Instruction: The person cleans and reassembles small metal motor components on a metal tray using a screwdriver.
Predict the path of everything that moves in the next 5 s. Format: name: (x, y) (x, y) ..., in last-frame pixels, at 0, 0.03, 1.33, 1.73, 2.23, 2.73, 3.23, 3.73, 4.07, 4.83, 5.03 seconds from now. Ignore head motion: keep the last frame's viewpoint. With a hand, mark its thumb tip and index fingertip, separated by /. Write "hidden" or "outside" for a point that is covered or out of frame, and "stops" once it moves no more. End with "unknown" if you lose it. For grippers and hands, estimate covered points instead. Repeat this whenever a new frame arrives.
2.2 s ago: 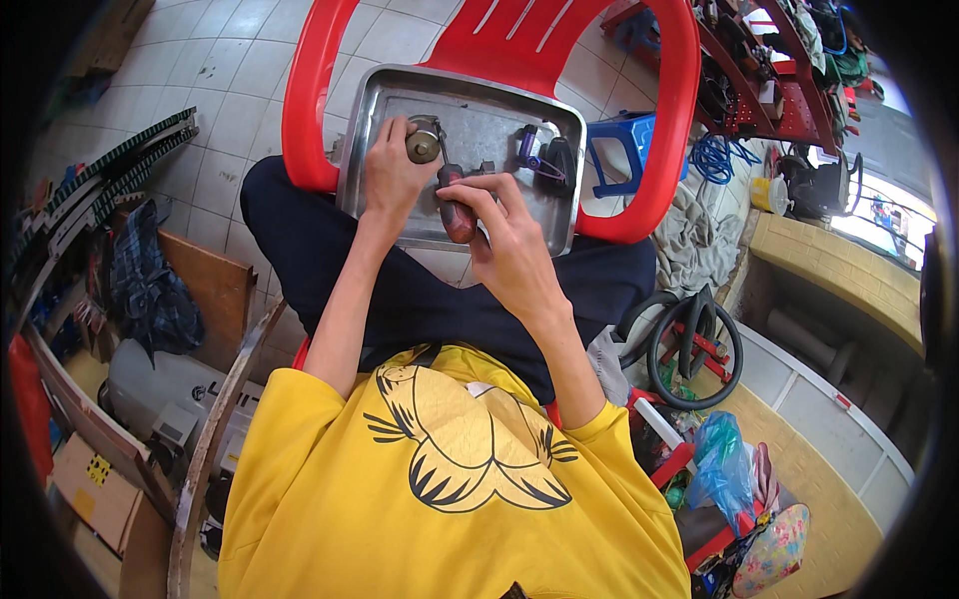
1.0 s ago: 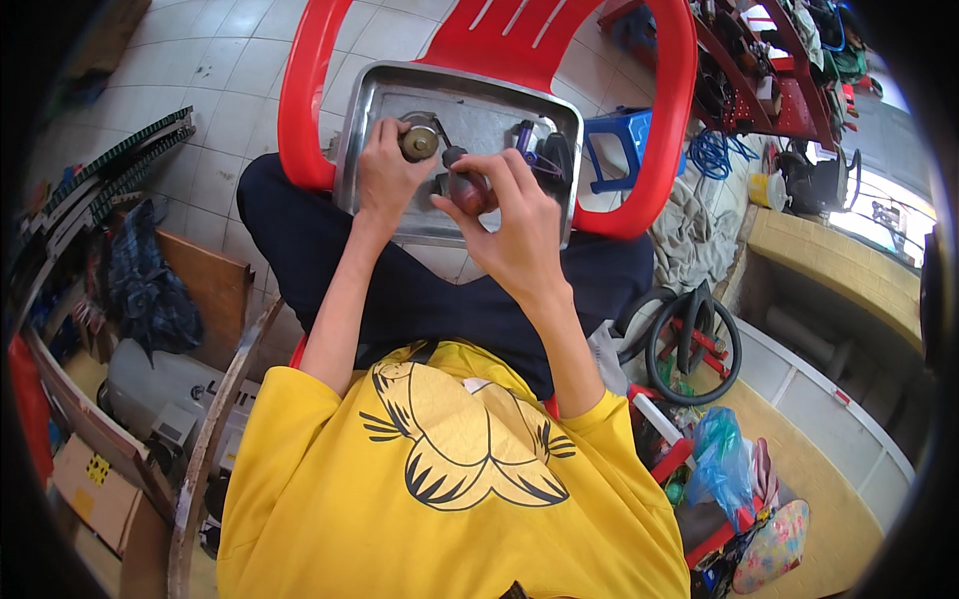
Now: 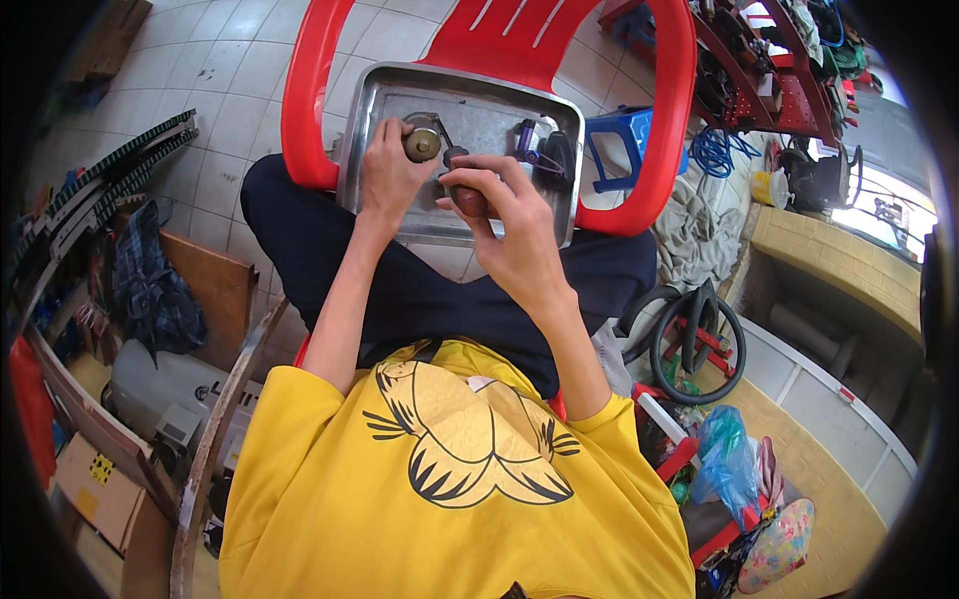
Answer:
right hand: (440, 208)/(451, 183) (440, 206)/(452, 182) (450, 204)/(467, 170) (446, 209)/(457, 178) (436, 216)/(450, 183) (437, 220)/(451, 189) (443, 206)/(459, 179) (446, 209)/(456, 181) (434, 204)/(442, 173) (443, 207)/(454, 182) (434, 217)/(444, 190)

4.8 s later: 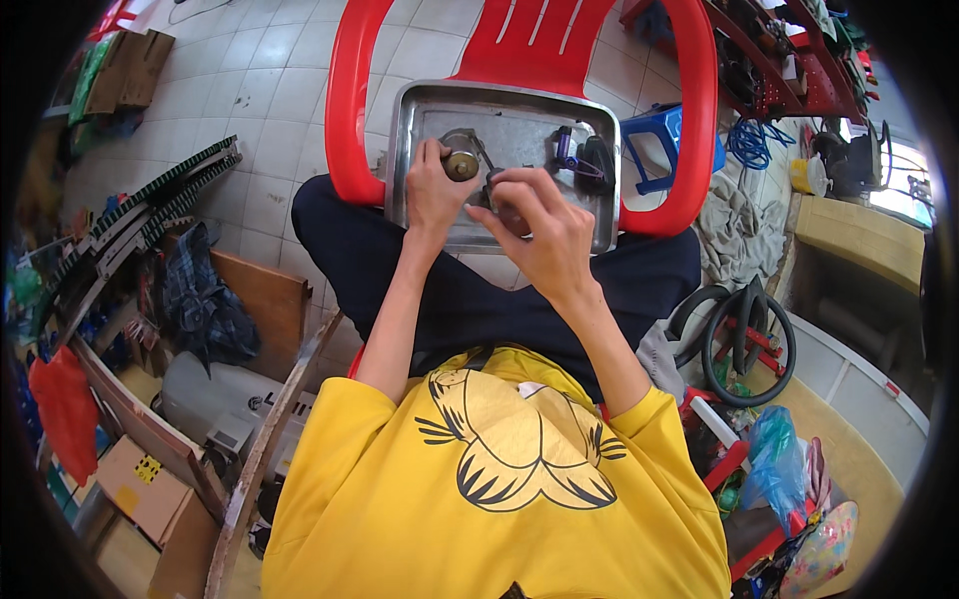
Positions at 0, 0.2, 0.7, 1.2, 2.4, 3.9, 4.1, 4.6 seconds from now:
right hand: (487, 218)/(496, 192) (480, 227)/(487, 201) (479, 238)/(472, 215) (496, 228)/(489, 215) (484, 218)/(508, 200) (480, 207)/(487, 183) (485, 194)/(484, 174) (487, 178)/(495, 150)

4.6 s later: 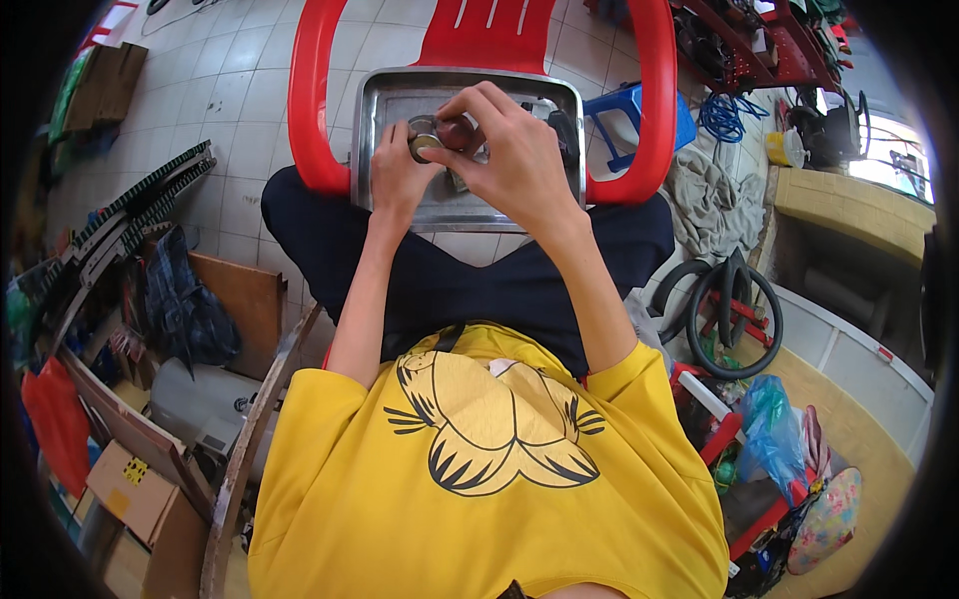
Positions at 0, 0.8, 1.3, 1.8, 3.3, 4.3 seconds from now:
screwdriver with dark red handle: (456, 133) (455, 154) (460, 154) (462, 157) (470, 141) (462, 147)
metal starter motor with brass-colored cap: (424, 141) (428, 124) (430, 125) (433, 126) (439, 126) (442, 127)
left hand: (442, 151)/(417, 135) (440, 138)/(418, 119) (438, 141)/(419, 121) (442, 140)/(423, 115) (443, 141)/(431, 115) (446, 141)/(433, 116)
right hand: (445, 150)/(451, 122) (448, 173)/(448, 149) (446, 177)/(448, 150) (445, 185)/(452, 157) (453, 171)/(473, 156) (440, 169)/(474, 157)

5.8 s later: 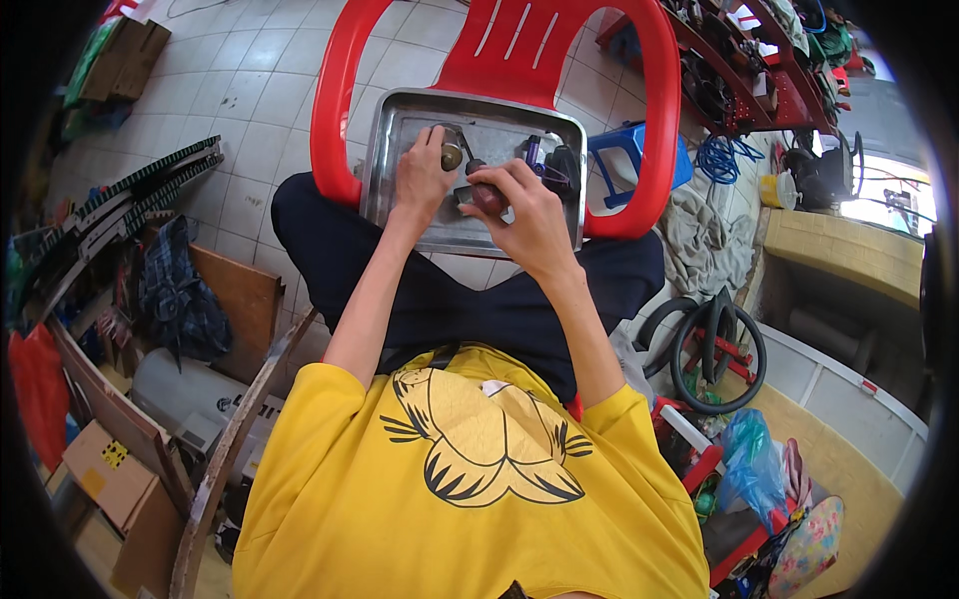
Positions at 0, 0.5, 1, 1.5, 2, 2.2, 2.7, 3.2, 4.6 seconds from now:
screwdriver with dark red handle: (478, 172) (480, 169) (472, 173) (479, 175) (466, 188) (463, 193) (475, 191) (480, 180) (502, 202)
left hand: (455, 164)/(443, 141) (452, 168)/(444, 140) (462, 167)/(440, 144) (449, 172)/(441, 138) (450, 173)/(442, 138) (452, 174)/(444, 140) (453, 172)/(449, 142) (454, 176)/(451, 141) (445, 185)/(434, 154)
right hand: (464, 208)/(479, 182) (450, 186)/(500, 182) (459, 217)/(464, 197) (453, 194)/(488, 179) (468, 225)/(461, 203) (457, 221)/(462, 198) (444, 209)/(476, 187) (462, 218)/(477, 202) (488, 223)/(505, 215)

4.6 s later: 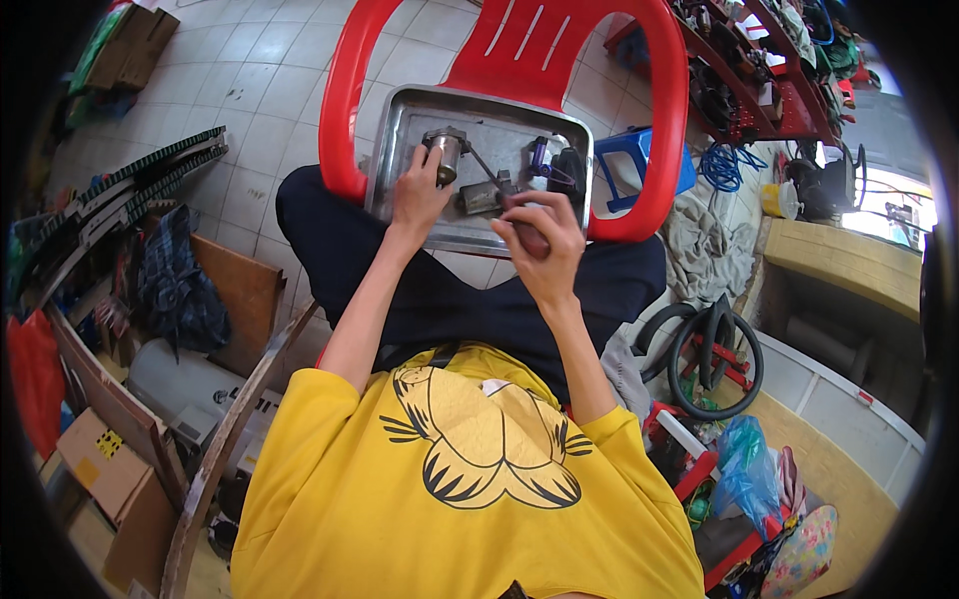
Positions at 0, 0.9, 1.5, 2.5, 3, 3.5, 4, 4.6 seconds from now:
screwdriver with dark red handle: (508, 201) (600, 254) (605, 261) (605, 258) (603, 253) (578, 240) (505, 225) (496, 224)
metal starter motor with brass-colored cap: (445, 157) (433, 163) (443, 168) (446, 168) (447, 168) (437, 173) (441, 180) (444, 182)
left hand: (449, 183)/(440, 151) (445, 180)/(413, 166) (451, 184)/(436, 159) (451, 186)/(431, 162) (450, 184)/(429, 159) (442, 187)/(433, 161) (449, 196)/(441, 171) (449, 199)/(442, 175)
right hand: (493, 222)/(511, 214) (623, 286)/(615, 254) (627, 291)/(611, 256) (630, 289)/(613, 254) (627, 286)/(613, 253) (606, 265)/(599, 246) (513, 247)/(524, 236) (499, 245)/(516, 237)

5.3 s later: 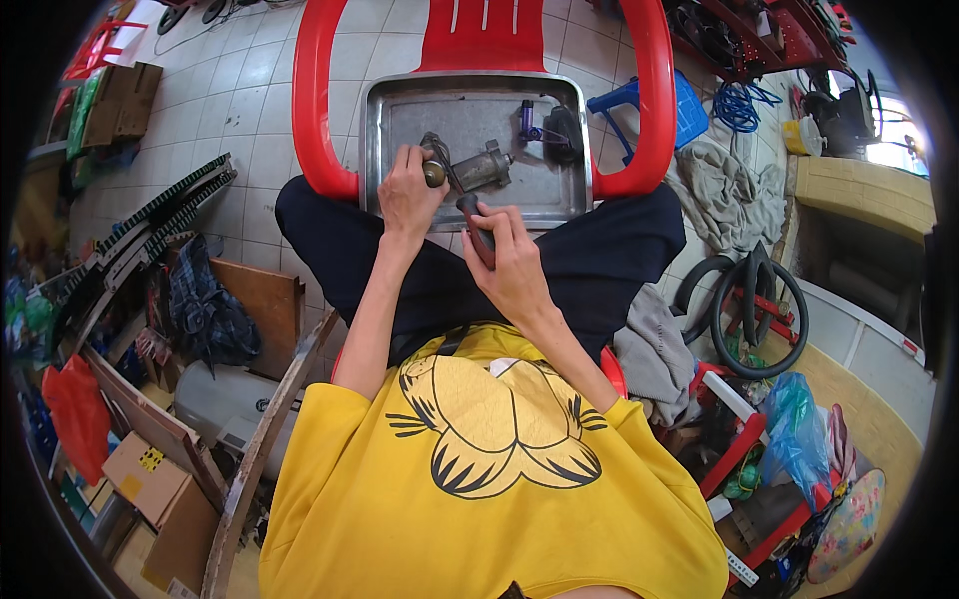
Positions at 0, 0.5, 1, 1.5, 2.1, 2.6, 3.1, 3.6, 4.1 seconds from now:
screwdriver with dark red handle: (466, 202) (465, 202) (455, 205) (450, 209) (442, 213) (445, 219) (451, 221) (458, 223) (456, 214)
right hand: (468, 239)/(481, 221) (468, 239)/(477, 221) (453, 218)/(455, 197) (455, 221)/(457, 197) (461, 223)/(445, 198) (450, 236)/(433, 214) (442, 232)/(433, 211) (451, 233)/(437, 209) (451, 217)/(439, 197)

